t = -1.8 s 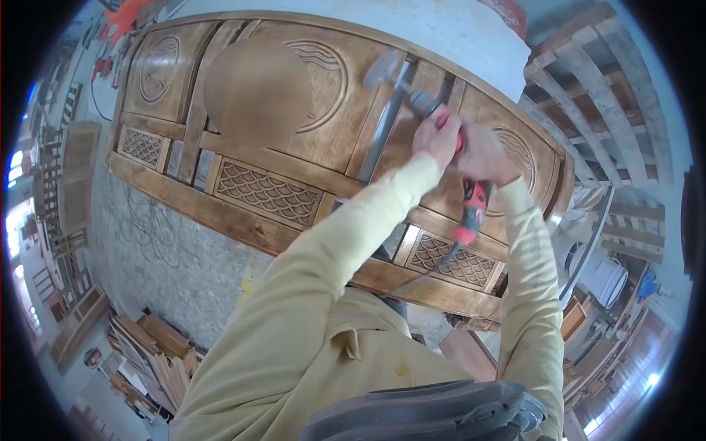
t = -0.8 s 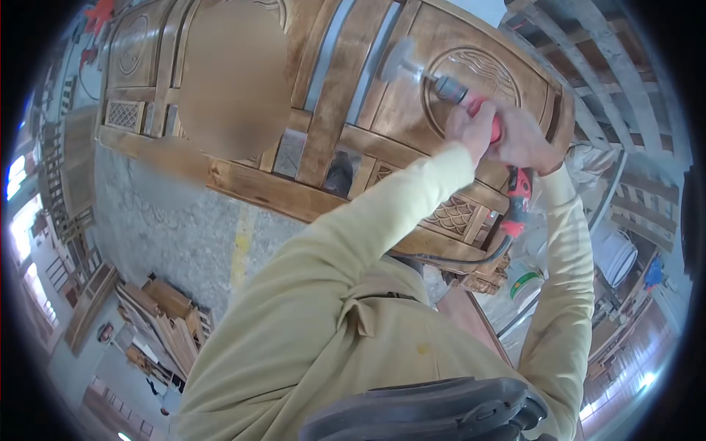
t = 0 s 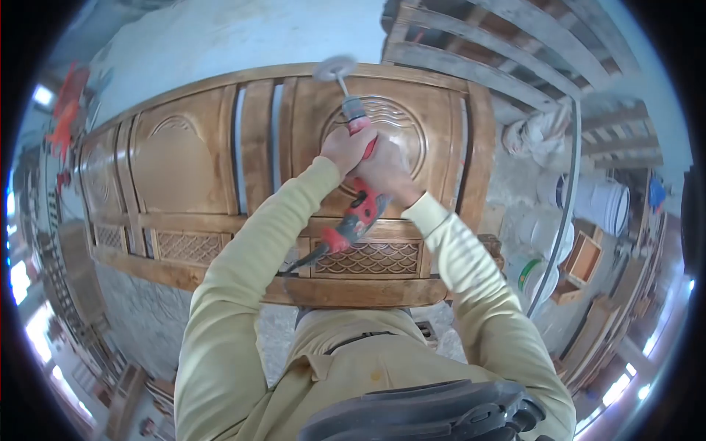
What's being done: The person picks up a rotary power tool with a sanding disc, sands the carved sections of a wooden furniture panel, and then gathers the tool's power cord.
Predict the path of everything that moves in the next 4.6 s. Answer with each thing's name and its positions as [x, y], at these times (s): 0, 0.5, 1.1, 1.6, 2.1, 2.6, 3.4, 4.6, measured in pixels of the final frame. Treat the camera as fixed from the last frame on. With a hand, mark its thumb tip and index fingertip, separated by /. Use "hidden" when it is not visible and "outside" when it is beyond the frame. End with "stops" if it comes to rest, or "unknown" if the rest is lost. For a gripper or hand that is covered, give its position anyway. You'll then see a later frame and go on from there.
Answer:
red power drill with sanding disc: [363, 137] [472, 160] [467, 271] [358, 276] [385, 272] [376, 269] [414, 184] [381, 204]
left hand: [370, 126]/[369, 131] [479, 160]/[470, 159] [476, 264]/[467, 264] [364, 270]/[362, 267] [390, 274]/[382, 271] [384, 274]/[366, 266] [425, 186]/[414, 186] [389, 201]/[370, 206]
right hand: [348, 173]/[366, 153] [459, 185]/[471, 161] [457, 293]/[471, 270] [346, 308]/[363, 280] [358, 295]/[386, 281] [347, 291]/[372, 271] [387, 208]/[404, 187] [347, 231]/[372, 208]

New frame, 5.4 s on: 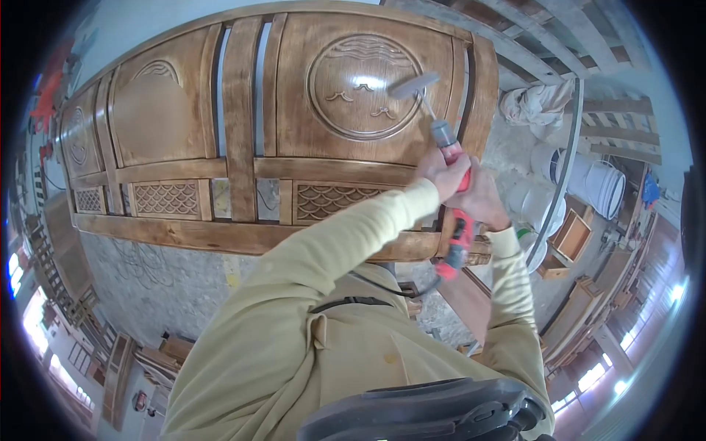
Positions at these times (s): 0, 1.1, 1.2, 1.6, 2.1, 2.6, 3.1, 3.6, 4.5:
red power drill with sanding disc: [456, 165] [429, 201] [397, 193] [388, 102] [413, 147] [412, 134] [376, 126] [385, 137] [347, 127]
left hand: [466, 158]/[460, 163] [437, 190]/[437, 189] [407, 182]/[407, 181] [397, 97]/[387, 112] [415, 131]/[417, 128] [422, 131]/[399, 133] [385, 133]/[369, 133] [397, 138]/[380, 137] [338, 117]/[331, 114]
right hand: [443, 195]/[461, 164] [421, 234]/[437, 199] [390, 226]/[408, 192] [363, 134]/[391, 109] [421, 177]/[423, 137] [380, 158]/[406, 138] [336, 152]/[369, 141] [354, 162]/[390, 151] [326, 146]/[360, 134]

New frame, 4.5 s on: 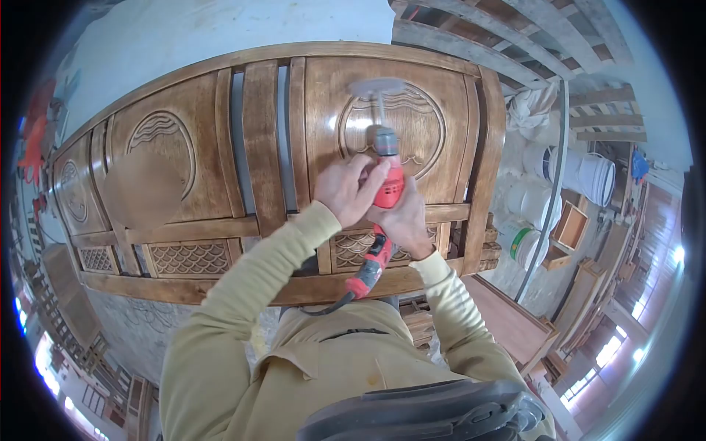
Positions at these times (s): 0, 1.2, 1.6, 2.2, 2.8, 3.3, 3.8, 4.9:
red power drill with sanding disc: [388, 184] [378, 226] [420, 271] [394, 290] [395, 298] [382, 310] [379, 325] [491, 263]
left hand: [383, 178]/[371, 172] [391, 217]/[378, 219] [425, 271]/[409, 269] [402, 292]/[387, 288] [402, 298]/[387, 292] [390, 307]/[381, 303] [380, 326]/[373, 319] [492, 254]/[490, 247]
right hand: [370, 204]/[396, 187] [361, 243]/[387, 228] [391, 287]/[412, 271] [369, 308]/[391, 293] [370, 318]/[393, 305] [364, 332]/[384, 314] [357, 343]/[379, 326] [498, 277]/[499, 256]

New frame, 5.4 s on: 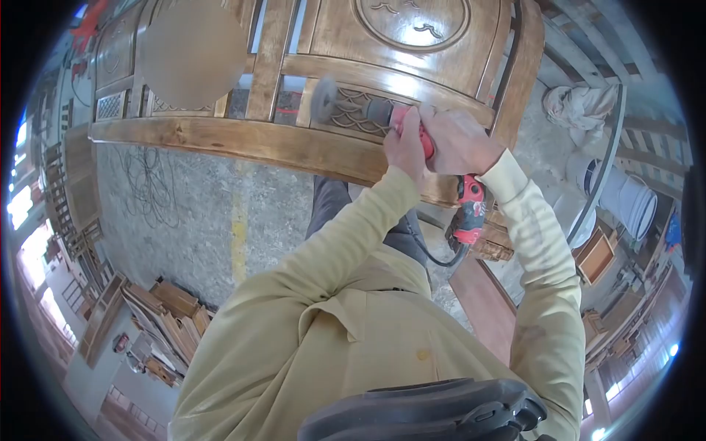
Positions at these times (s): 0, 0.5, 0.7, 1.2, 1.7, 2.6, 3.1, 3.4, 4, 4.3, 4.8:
red power drill with sanding disc: [414, 128] [417, 163] [384, 179] [345, 142] [276, 134] [291, 141] [357, 179] [399, 197] [522, 154] [569, 86] [520, 97]
black power cord: [435, 260] [435, 260] [435, 260] [435, 260] [435, 260] [435, 260] [435, 260] [435, 260] [435, 260] [516, 238] [487, 232]
left hand: [416, 110]/[424, 115] [429, 160]/[423, 162] [400, 187]/[387, 171] [352, 155]/[341, 134] [281, 142]/[278, 122] [302, 145]/[299, 140] [374, 177]/[367, 181] [415, 193]/[408, 194] [503, 151]/[496, 160] [445, 210]/[430, 222] [405, 268]/[406, 280]
right hand: [433, 154]/[432, 119] [390, 186]/[427, 167] [347, 178]/[384, 185] [311, 123]/[337, 149] [240, 112]/[271, 137] [254, 138]/[292, 148] [323, 198]/[361, 184] [375, 217]/[413, 203] [506, 172]/[526, 156] [560, 113]/[563, 86] [540, 109]/[513, 77]

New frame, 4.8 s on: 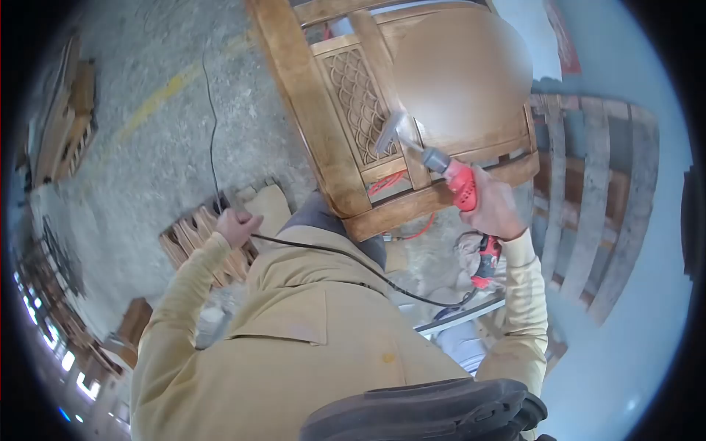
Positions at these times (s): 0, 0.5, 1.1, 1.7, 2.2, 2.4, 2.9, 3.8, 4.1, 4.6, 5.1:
red power drill with sanding disc: [462, 185] [444, 118] [437, 93] [442, 99] [446, 87] [443, 98] [454, 64] [412, 73] [440, 121] [444, 110] [436, 55]
black power cord: [342, 254] [370, 230] [465, 224] [514, 208] [522, 192] [523, 186] [523, 185] [533, 197] stops
left hand: [257, 219]/[249, 230] [323, 268]/[329, 279] [439, 236]/[431, 242] [497, 215]/[486, 223] [500, 199]/[493, 206] [500, 195]/[493, 202] [496, 193]/[490, 199] [406, 64]/[411, 74] [434, 111]/[434, 111] [437, 104]/[439, 103] [435, 50]/[437, 51]
right hand: [468, 205]/[472, 170] [453, 132]/[442, 103] [456, 111]/[441, 84] [463, 106]/[442, 86] [467, 98]/[447, 76] [462, 100]/[442, 81] [472, 76]/[450, 51] [434, 100]/[421, 70] [462, 131]/[440, 110] [468, 126]/[448, 105] [459, 84]/[442, 54]

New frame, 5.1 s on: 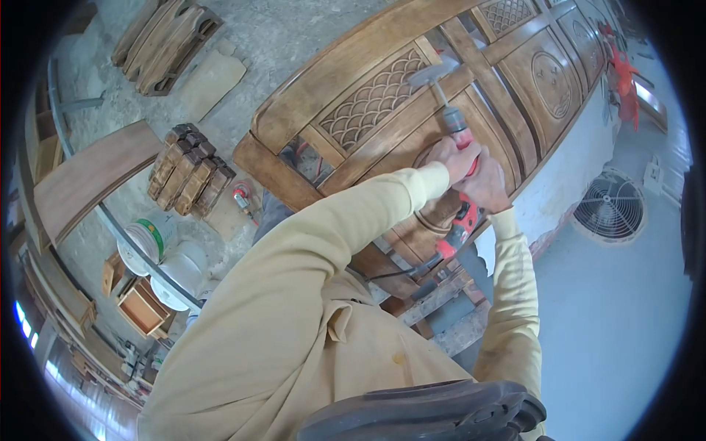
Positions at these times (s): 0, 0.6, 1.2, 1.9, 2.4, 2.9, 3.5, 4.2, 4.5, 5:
red power drill with sanding disc: [466, 150] [443, 138] [427, 183] [368, 149] [245, 46] outside hidden hidden hidden hidden
left hand: [469, 148]/[467, 151] [452, 133]/[444, 139] [433, 174]/[432, 176] [381, 96]/[384, 109] outside/[267, 0] outside unknown
right hand: [450, 180]/[469, 154] [423, 168]/[444, 143] [415, 214]/[432, 179] [376, 185]/[401, 166] [188, 109]/[206, 102] [177, 26]/[201, 15] unknown

